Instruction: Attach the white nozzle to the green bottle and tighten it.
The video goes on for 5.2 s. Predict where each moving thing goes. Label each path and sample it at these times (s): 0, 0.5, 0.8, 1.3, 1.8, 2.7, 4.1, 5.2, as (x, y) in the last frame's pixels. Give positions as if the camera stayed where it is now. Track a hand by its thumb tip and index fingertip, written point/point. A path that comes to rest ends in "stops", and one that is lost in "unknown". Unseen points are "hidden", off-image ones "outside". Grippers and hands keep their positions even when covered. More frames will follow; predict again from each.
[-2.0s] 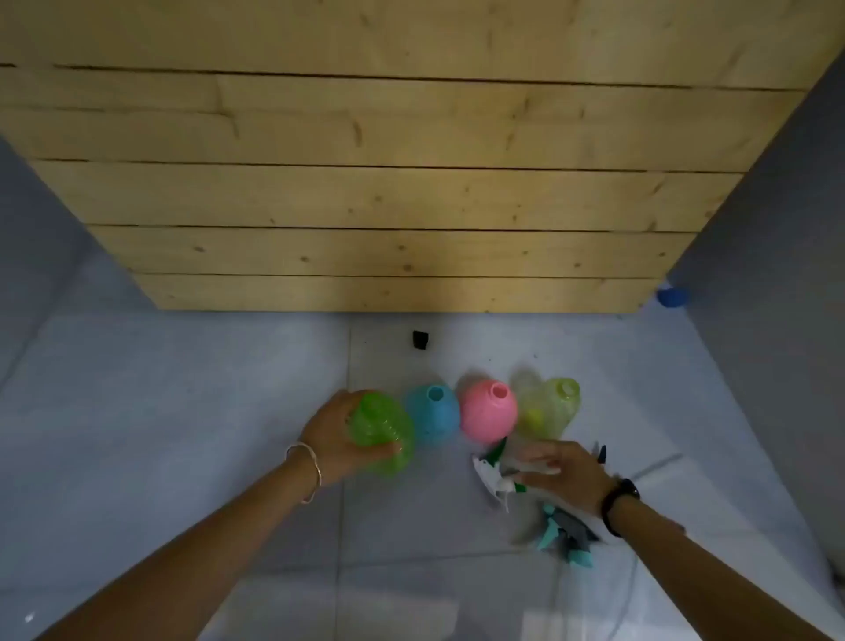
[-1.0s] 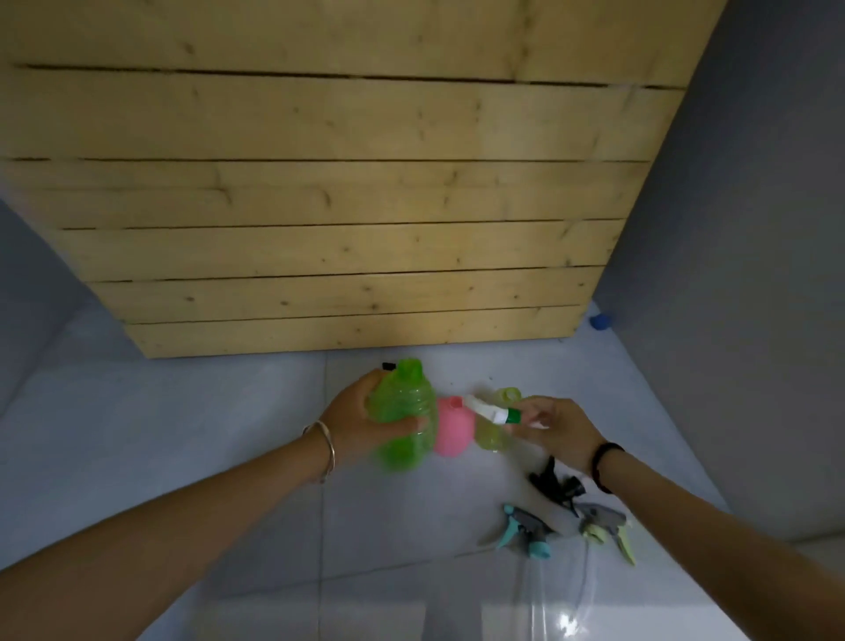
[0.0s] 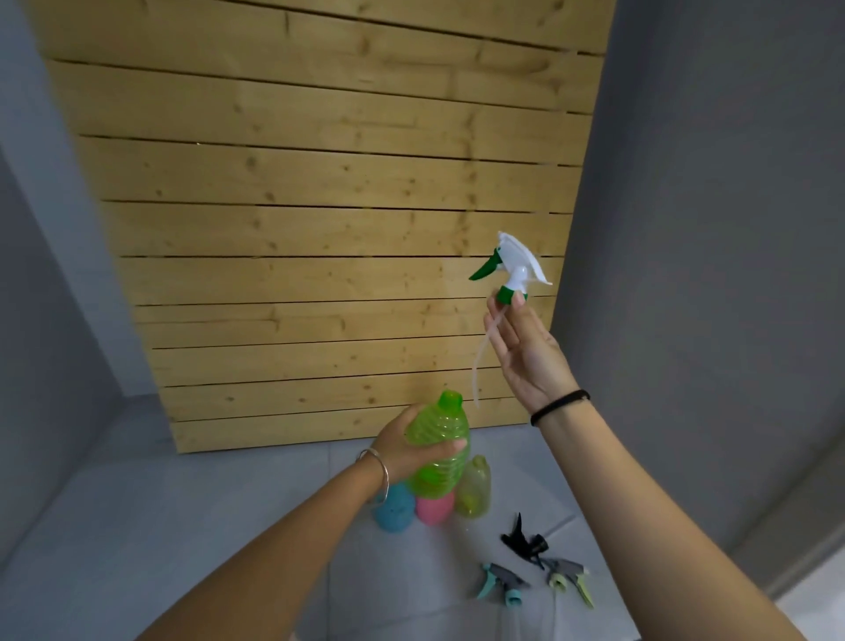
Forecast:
green ribbed bottle: (438, 445) (442, 430) (439, 419) (450, 408) (446, 395) (438, 388) (434, 381) (442, 388)
white nozzle with green trigger: (516, 264) (494, 269) (437, 319) (456, 312) (467, 311) (473, 302) (477, 295) (461, 296)
left hand: (464, 443)/(446, 413) (466, 428)/(448, 401) (457, 405)/(445, 390) (467, 411)/(450, 379) (470, 398)/(442, 326) (462, 394)/(439, 322) (457, 386)/(427, 332) (449, 368)/(446, 361)
right hand: (514, 295)/(500, 289) (488, 301)/(474, 292) (438, 352)/(429, 338) (459, 340)/(440, 337) (445, 339)/(457, 334) (438, 326)/(439, 323) (442, 318)/(443, 307) (440, 320)/(436, 309)

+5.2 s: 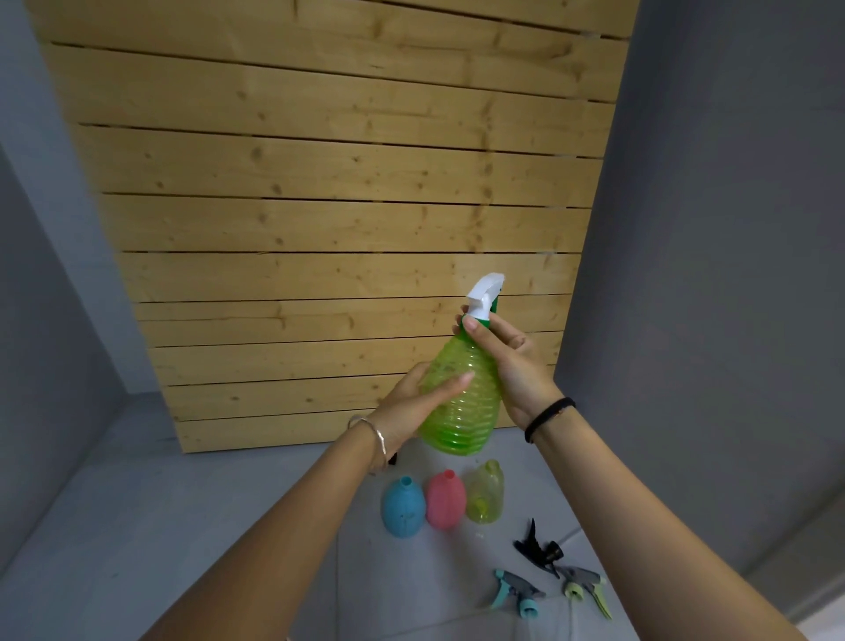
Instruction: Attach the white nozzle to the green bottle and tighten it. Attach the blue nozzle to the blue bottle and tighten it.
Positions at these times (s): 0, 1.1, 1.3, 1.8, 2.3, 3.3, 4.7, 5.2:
green ribbed bottle: (462, 395) (446, 401) (439, 399) (423, 394) (369, 438) (363, 512) hidden (371, 518)
white nozzle with green trigger: (485, 296) (462, 302) (465, 307) (444, 311) (355, 375) (360, 468) stops
blue bottle: (403, 506) (403, 506) (403, 506) (403, 506) (403, 506) (403, 506) (412, 467) (467, 520)
left hand: (471, 375)/(466, 366) (456, 379)/(455, 373) (453, 377)/(448, 369) (440, 378)/(425, 363) (380, 430)/(361, 410) (358, 472)/(363, 467) (418, 458)/(405, 430) (477, 528)/(467, 498)
right hand: (462, 322)/(456, 310) (451, 327)/(436, 321) (448, 327)/(441, 324) (428, 330)/(424, 326) (400, 408)/(399, 396) (361, 476)/(354, 477) (418, 454)/(422, 446) (491, 475)/(486, 478)

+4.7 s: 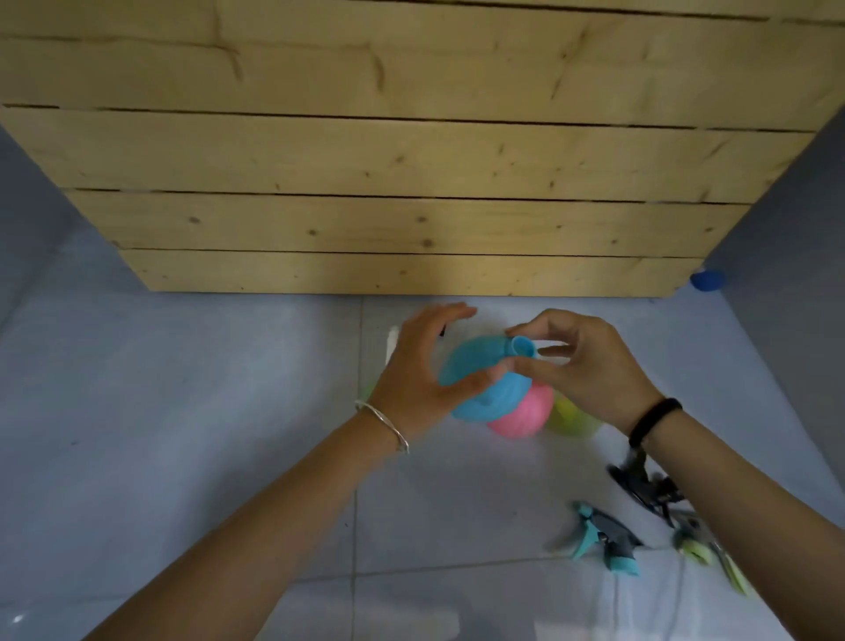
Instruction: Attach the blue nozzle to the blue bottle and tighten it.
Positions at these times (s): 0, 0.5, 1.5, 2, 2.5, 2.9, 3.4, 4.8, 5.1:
blue bottle: (485, 377) (567, 463) (568, 497) (759, 429) hidden hidden hidden hidden hidden
blue and grey nozzle: (607, 535) (607, 535) (640, 495) outside hidden hidden hidden hidden hidden
left hand: (503, 376)/(478, 312) (601, 507)/(573, 433) (606, 541)/(576, 466) outside/(755, 351) unknown
right hand: (501, 363)/(509, 346) (658, 432)/(629, 420) (639, 516)/(636, 521) outside unknown

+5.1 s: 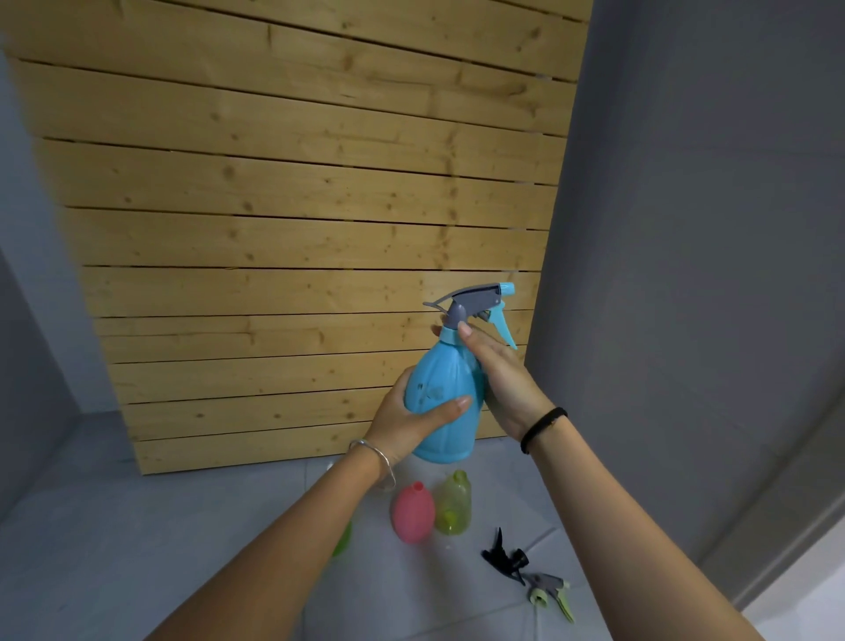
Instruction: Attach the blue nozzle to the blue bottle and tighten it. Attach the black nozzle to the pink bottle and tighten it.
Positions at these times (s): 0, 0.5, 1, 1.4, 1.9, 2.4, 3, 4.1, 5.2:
green ribbed bottle: (343, 539) (343, 539) (343, 539) (343, 539) (343, 539) (343, 539) (343, 539) (339, 522) (336, 525)
blue bottle: (444, 402) (444, 398) (458, 395) (457, 403) (453, 401) (420, 409) (385, 458) (371, 519) (373, 519)
blue and grey nozzle: (475, 304) (473, 305) (497, 297) (492, 298) (493, 298) (439, 326) (396, 398) (369, 475) (374, 480)
left hand: (470, 403)/(449, 367) (473, 400)/(446, 365) (471, 380)/(464, 369) (463, 382)/(478, 388) (466, 387)/(470, 382) (435, 408)/(411, 381) (368, 436)/(356, 422) (339, 482)/(344, 486) (341, 470)/(321, 460)
right hand: (451, 330)/(435, 337) (444, 327)/(436, 329) (471, 317)/(457, 321) (469, 318)/(446, 325) (467, 318)/(449, 325) (440, 325)/(427, 345) (389, 397)/(384, 412) (366, 481)/(363, 490) (389, 467)/(393, 459)

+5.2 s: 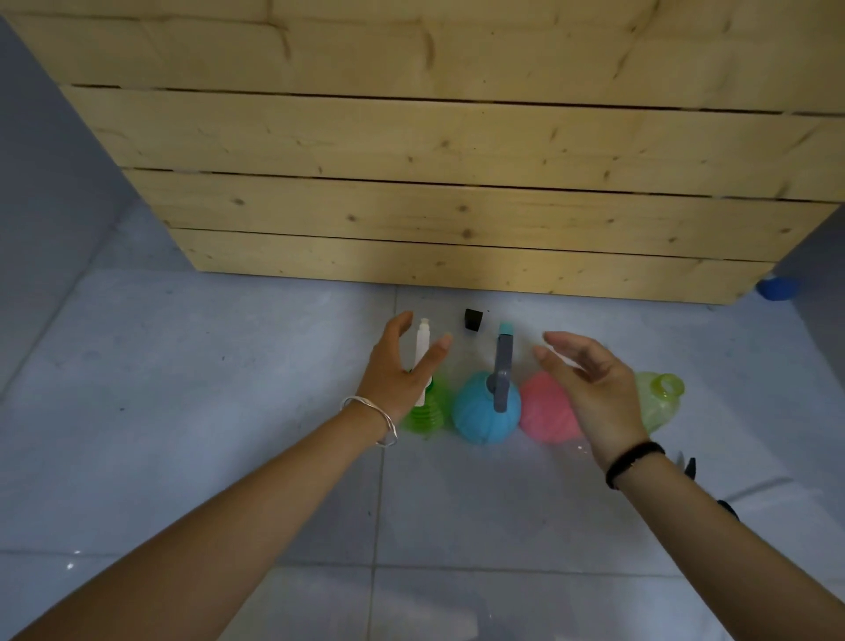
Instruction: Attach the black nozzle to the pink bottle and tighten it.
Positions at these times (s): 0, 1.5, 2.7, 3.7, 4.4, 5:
pink bottle: (551, 408) (657, 487) (640, 440) (805, 410) outside outside
black nozzle: (700, 484) (700, 484) outside hidden hidden hidden
left hand: (446, 337)/(413, 308) (740, 550)/(698, 451) (765, 527)/(712, 409) unknown
right hand: (538, 350)/(545, 335) (782, 463)/(763, 429) outside unknown

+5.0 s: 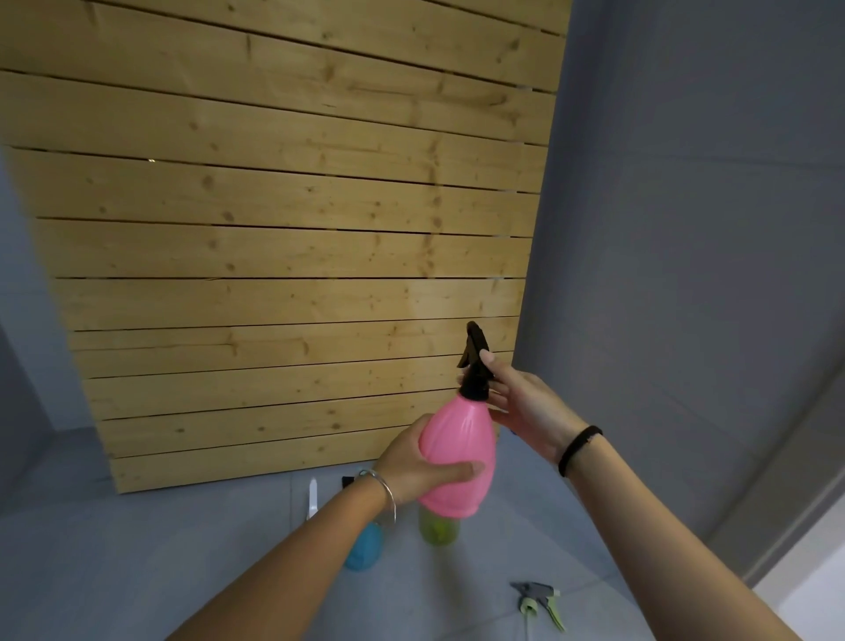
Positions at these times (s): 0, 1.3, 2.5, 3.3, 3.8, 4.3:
pink bottle: (457, 455) (452, 425) (452, 439) (423, 432) (406, 455) (396, 496)
black nozzle: (475, 361) (488, 334) (451, 326) (441, 328) (420, 395) (404, 456)
left hand: (482, 468)/(457, 412) (478, 435)/(450, 388) (473, 448)/(467, 404) (439, 442)/(443, 399) (380, 473)/(365, 442) (374, 523)/(362, 459)
right hand: (480, 354)/(456, 371) (448, 352)/(462, 343) (466, 353)/(440, 353) (443, 362)/(432, 350) (410, 426)/(412, 413) (396, 483)/(400, 466)

